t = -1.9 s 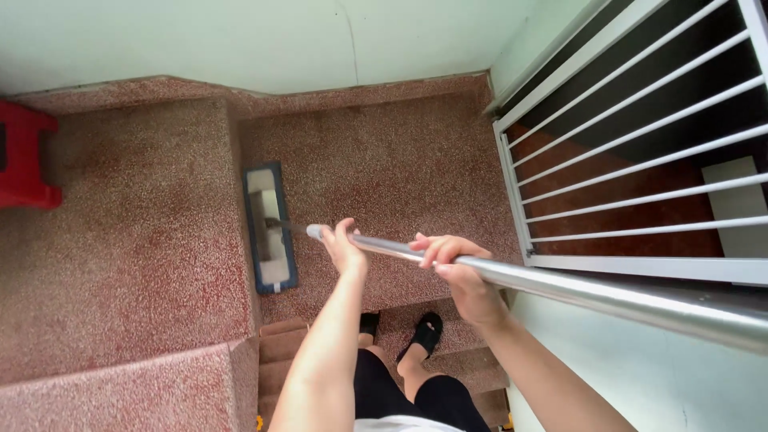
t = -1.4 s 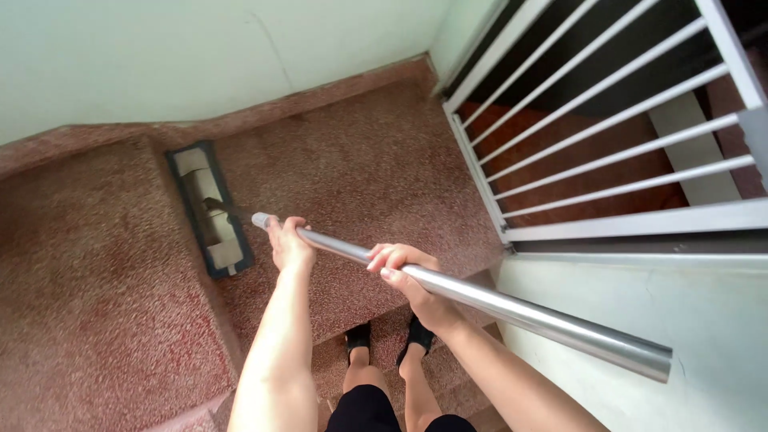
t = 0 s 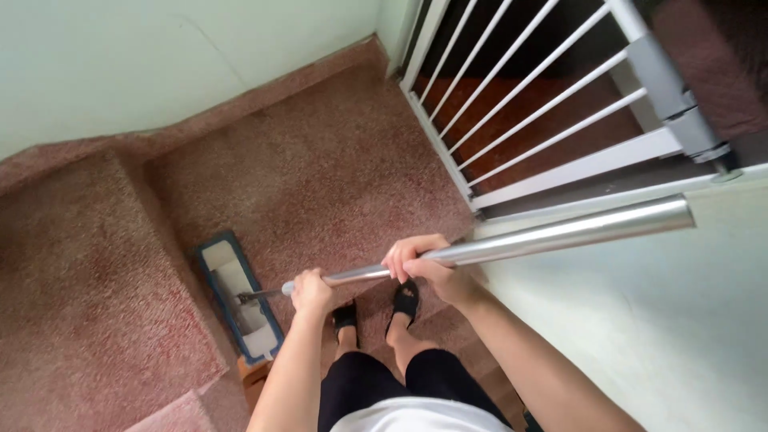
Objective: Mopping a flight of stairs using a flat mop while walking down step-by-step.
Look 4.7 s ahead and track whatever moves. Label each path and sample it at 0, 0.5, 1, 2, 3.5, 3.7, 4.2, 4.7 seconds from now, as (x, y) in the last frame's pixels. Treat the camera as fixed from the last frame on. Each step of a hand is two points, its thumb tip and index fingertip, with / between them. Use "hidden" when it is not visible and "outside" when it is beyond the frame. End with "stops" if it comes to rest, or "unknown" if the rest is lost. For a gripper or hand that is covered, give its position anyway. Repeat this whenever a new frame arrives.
flat mop with silver handle: (355, 276) (538, 238) (429, 230) (427, 194) (485, 185) (479, 166) (570, 206) (530, 199)
left hand: (326, 279)/(325, 274) (491, 233)/(487, 227) (393, 234)/(390, 226) (383, 191)/(380, 185) (440, 175)/(441, 168) (446, 164)/(437, 130) (531, 202)/(518, 199) (488, 186)/(490, 183)
right hand: (408, 265)/(412, 278) (637, 258)/(650, 269) (500, 236)/(510, 251) (558, 201)/(561, 226) (610, 241)/(582, 252) (547, 193)/(534, 206) (678, 229)/(666, 254) (621, 243)/(612, 256)

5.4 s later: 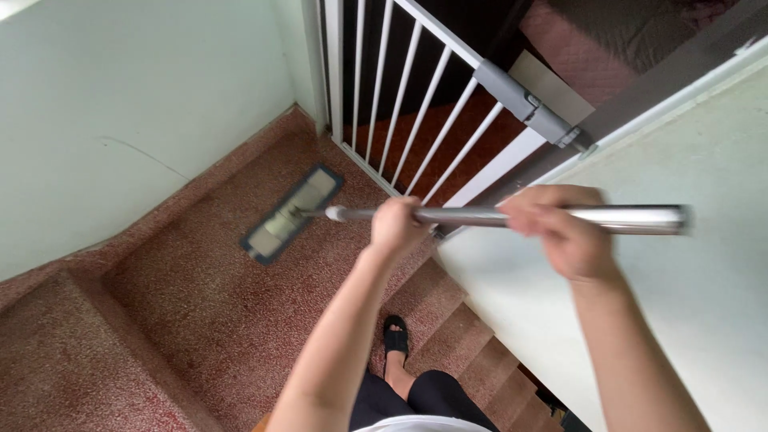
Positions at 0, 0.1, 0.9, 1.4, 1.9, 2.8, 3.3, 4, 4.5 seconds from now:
flat mop with silver handle: (450, 216) (463, 231) (346, 249) (491, 270) (551, 311) (544, 331) (421, 355) (448, 341) (499, 320)
left hand: (427, 219)/(423, 225) (439, 232)/(435, 239) (336, 254)/(311, 228) (464, 258)/(451, 241) (514, 296)/(511, 299) (499, 321)/(491, 320) (376, 352)/(372, 350) (408, 346)/(405, 319) (472, 312)/(466, 311)
right hand: (543, 214)/(555, 234) (563, 228)/(576, 251) (374, 274)/(374, 275) (541, 296)/(535, 297) (637, 329)/(627, 339) (722, 366)/(694, 369) (513, 348)/(503, 320) (523, 339)/(526, 350) (585, 339)/(578, 323)

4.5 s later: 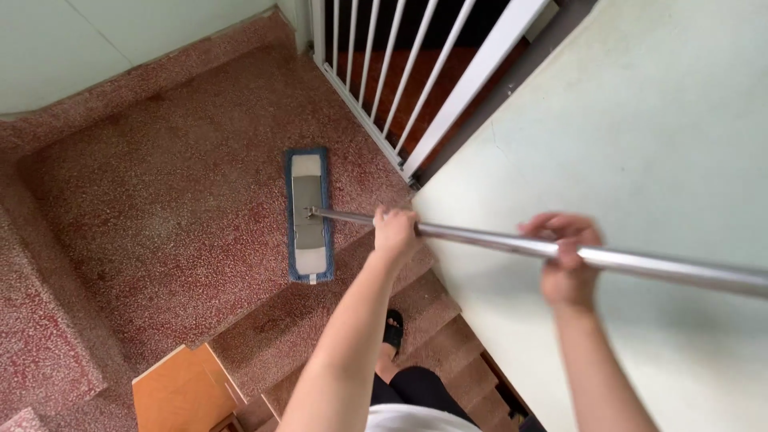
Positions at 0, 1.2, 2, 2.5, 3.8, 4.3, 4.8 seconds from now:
flat mop with silver handle: (454, 234) (424, 229) (517, 265) (418, 312) (521, 304) (447, 341) (372, 388)
left hand: (426, 235)/(419, 234) (388, 230)/(390, 220) (469, 274)/(470, 277) (387, 323)/(390, 316) (487, 290)/(482, 290) (431, 332)/(418, 334) (354, 373)/(346, 375)
right hand: (558, 242)/(553, 226) (491, 246)/(482, 243) (604, 259)/(596, 261) (472, 307)/(465, 323) (583, 326)/(584, 335) (500, 356)/(503, 365) (412, 412)/(419, 422)

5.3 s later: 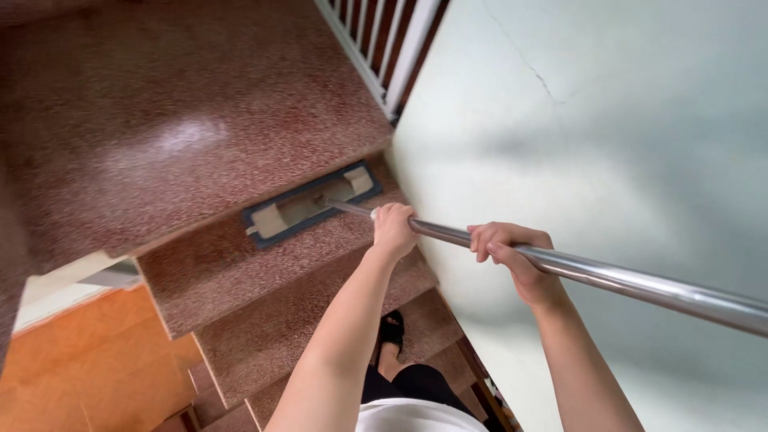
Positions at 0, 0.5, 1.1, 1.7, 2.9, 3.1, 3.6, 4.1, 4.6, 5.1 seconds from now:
flat mop with silver handle: (440, 233) (464, 245) (288, 277) (465, 234) (292, 352) (276, 363) (373, 337) (515, 333) (489, 359) (373, 393)
left hand: (418, 228)/(416, 224) (430, 245)/(427, 254) (267, 283)/(265, 289) (434, 227)/(431, 226) (286, 353)/(282, 359) (275, 361)/(272, 360) (352, 333)/(348, 328) (484, 311)/(479, 314) (458, 341)/(453, 344) (350, 376)/(345, 373)
right hand: (492, 247)/(496, 266) (540, 243)/(539, 264) (329, 262)/(333, 276) (525, 249)/(527, 264) (325, 334)/(331, 355) (290, 371)/(294, 388) (410, 345)/(416, 358) (570, 366)/(569, 378) (544, 390)/(546, 397) (415, 424)/outside

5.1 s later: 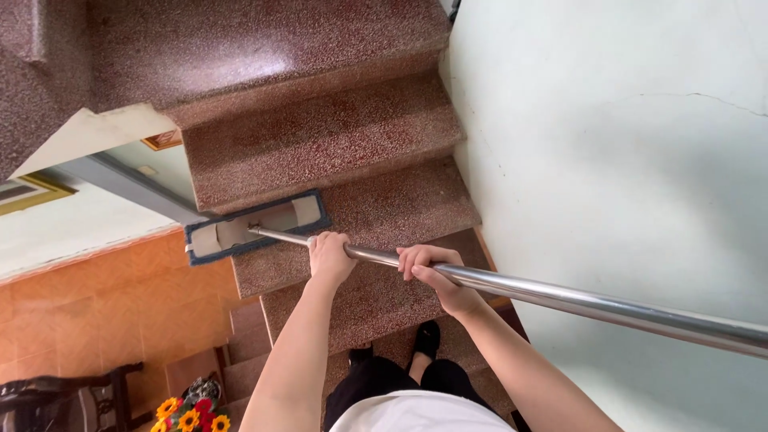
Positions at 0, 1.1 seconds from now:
flat mop with silver handle: (374, 256) (491, 247)
left hand: (355, 254)/(351, 251) (458, 245)/(457, 243)
right hand: (412, 268)/(419, 281) (557, 259)/(561, 276)

